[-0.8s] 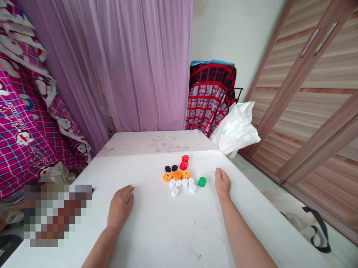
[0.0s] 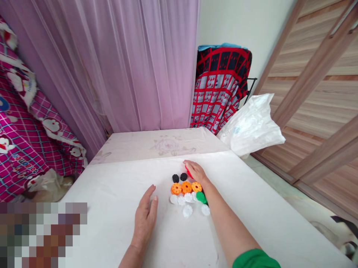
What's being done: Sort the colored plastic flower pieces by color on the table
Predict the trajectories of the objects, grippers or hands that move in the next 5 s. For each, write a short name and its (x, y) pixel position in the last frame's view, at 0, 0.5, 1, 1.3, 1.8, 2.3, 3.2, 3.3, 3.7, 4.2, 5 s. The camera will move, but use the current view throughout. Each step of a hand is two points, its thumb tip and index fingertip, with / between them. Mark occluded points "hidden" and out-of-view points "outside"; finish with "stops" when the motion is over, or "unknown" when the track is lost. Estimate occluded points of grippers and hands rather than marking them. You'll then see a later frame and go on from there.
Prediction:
pile of colored plastic flower pieces: (187, 190) (173, 204) (172, 212) (173, 212) (174, 214) (171, 210) (172, 198) (171, 195) (165, 203) (163, 200) (163, 211)
left hand: (156, 197)/(155, 187) (161, 201)/(154, 188) (176, 256)/(160, 213) (175, 230)/(161, 198) (158, 198)/(148, 182) (167, 208)/(161, 186) (175, 209)/(167, 182) (175, 204)/(168, 180) (159, 212)/(161, 193) (141, 185)/(135, 176) (162, 183)/(162, 173)
right hand: (186, 163)/(182, 163) (157, 186)/(156, 179) (169, 175)/(166, 170) (158, 184)/(157, 180) (166, 206)/(158, 198) (182, 217)/(181, 194) (184, 189)/(182, 180) (179, 185)/(176, 178) (172, 182)/(168, 175) (195, 170)/(198, 165) (165, 177)/(161, 178)

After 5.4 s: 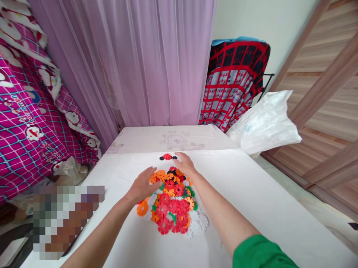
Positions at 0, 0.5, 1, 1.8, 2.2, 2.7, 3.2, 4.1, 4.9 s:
pile of colored plastic flower pieces: (171, 199) (170, 201) (171, 197) (169, 200) (172, 183) (169, 178) (173, 184) (170, 184) (170, 184)
green plastic flower piece: (212, 194) (212, 194) (212, 194) (212, 194) (212, 194) (212, 194) (209, 198) (204, 205) (210, 198)
left hand: (160, 183)/(157, 169) (171, 227)/(160, 188) (161, 189)/(153, 170) (155, 246)/(153, 206) (167, 198)/(162, 179) (164, 213)/(163, 192) (173, 210)/(175, 194) (154, 217)/(158, 206) (150, 210)/(153, 202)
right hand: (174, 159)/(174, 154) (165, 171)/(164, 172) (181, 227)/(176, 208) (186, 215)/(185, 198) (187, 186)/(181, 179) (173, 205)/(167, 197) (202, 192)/(198, 185) (206, 206)/(201, 199) (213, 198)/(210, 195)

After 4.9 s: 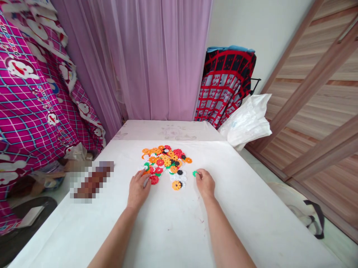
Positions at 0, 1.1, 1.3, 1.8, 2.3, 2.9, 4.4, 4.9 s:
green plastic flower piece: (195, 173) (195, 174) (198, 175) (208, 163) (208, 154) stops
orange plastic flower piece: (189, 160) (189, 160) (189, 160) (189, 160) (189, 160) (189, 160) (198, 157) (198, 157)
left hand: (149, 179)/(151, 175) (148, 179)/(151, 174) (148, 180)/(151, 174) (148, 180)/(151, 175) (148, 175)/(150, 170) (148, 172)/(151, 167) (150, 175)/(154, 171) (150, 175)/(154, 171)
right hand: (198, 174)/(196, 173) (197, 174)/(195, 173) (200, 175)/(198, 174) (210, 163)/(209, 164) (210, 155)/(209, 158) (209, 158)/(209, 160) (200, 159)/(202, 158) (199, 162)/(199, 159)

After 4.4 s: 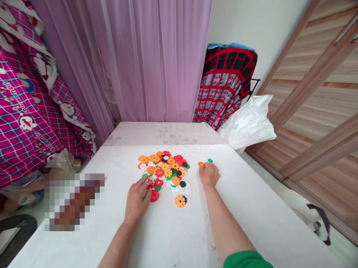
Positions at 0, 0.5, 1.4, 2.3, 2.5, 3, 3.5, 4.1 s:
orange plastic flower piece: hidden hidden (181, 173) (192, 166) (206, 160) (204, 162) stops
right hand: (203, 166)/(204, 164) (202, 169)/(201, 165) (180, 177)/(179, 171) (196, 168)/(193, 166) (210, 164)/(209, 162) (207, 164)/(204, 165) (202, 166)/(206, 163) (203, 165)/(205, 162)

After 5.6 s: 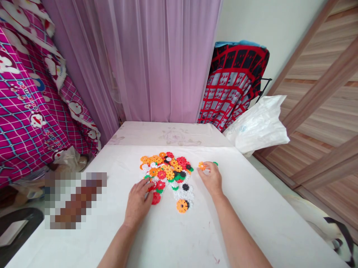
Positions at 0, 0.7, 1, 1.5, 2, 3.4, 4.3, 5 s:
orange plastic flower piece: (202, 166) (210, 164) stops
orange plastic flower piece: (182, 205) (182, 205) (182, 205) (182, 205) (178, 200) (201, 182) stops
left hand: (150, 191)/(154, 185) (150, 191)/(154, 185) (150, 191)/(154, 185) (150, 190)/(154, 184) (163, 200)/(158, 182) (163, 197)/(170, 188) (139, 189)/(142, 179) (141, 188)/(142, 178)
right hand: (199, 169)/(202, 165) (208, 165)/(210, 164) (207, 165)/(209, 164) (201, 181)/(201, 181) (180, 206)/(175, 199) (201, 185)/(201, 179) (200, 184)/(201, 176) (199, 184)/(204, 174)

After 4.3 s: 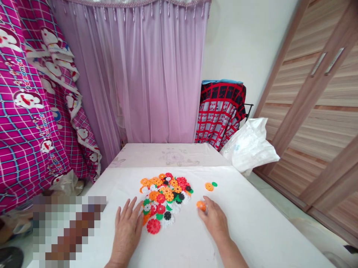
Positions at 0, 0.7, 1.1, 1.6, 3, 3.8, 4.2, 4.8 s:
orange plastic flower piece: (201, 205) (201, 205) (203, 201) (211, 184) (210, 186) (210, 186) (210, 186) hidden
orange plastic flower piece: hidden hidden hidden hidden (179, 190) (179, 190) (178, 192) (210, 186)
left hand: (139, 215)/(143, 203) (141, 214)/(142, 203) (142, 214)/(142, 203) (142, 214)/(142, 203) (147, 215)/(147, 204) stops
right hand: (202, 208)/(202, 198) (201, 207)/(205, 196) (203, 204)/(208, 194) (210, 186)/(216, 179) (179, 194)/(178, 185) (177, 191)/(176, 189) (176, 194)/(177, 191) (210, 189)/(213, 185)

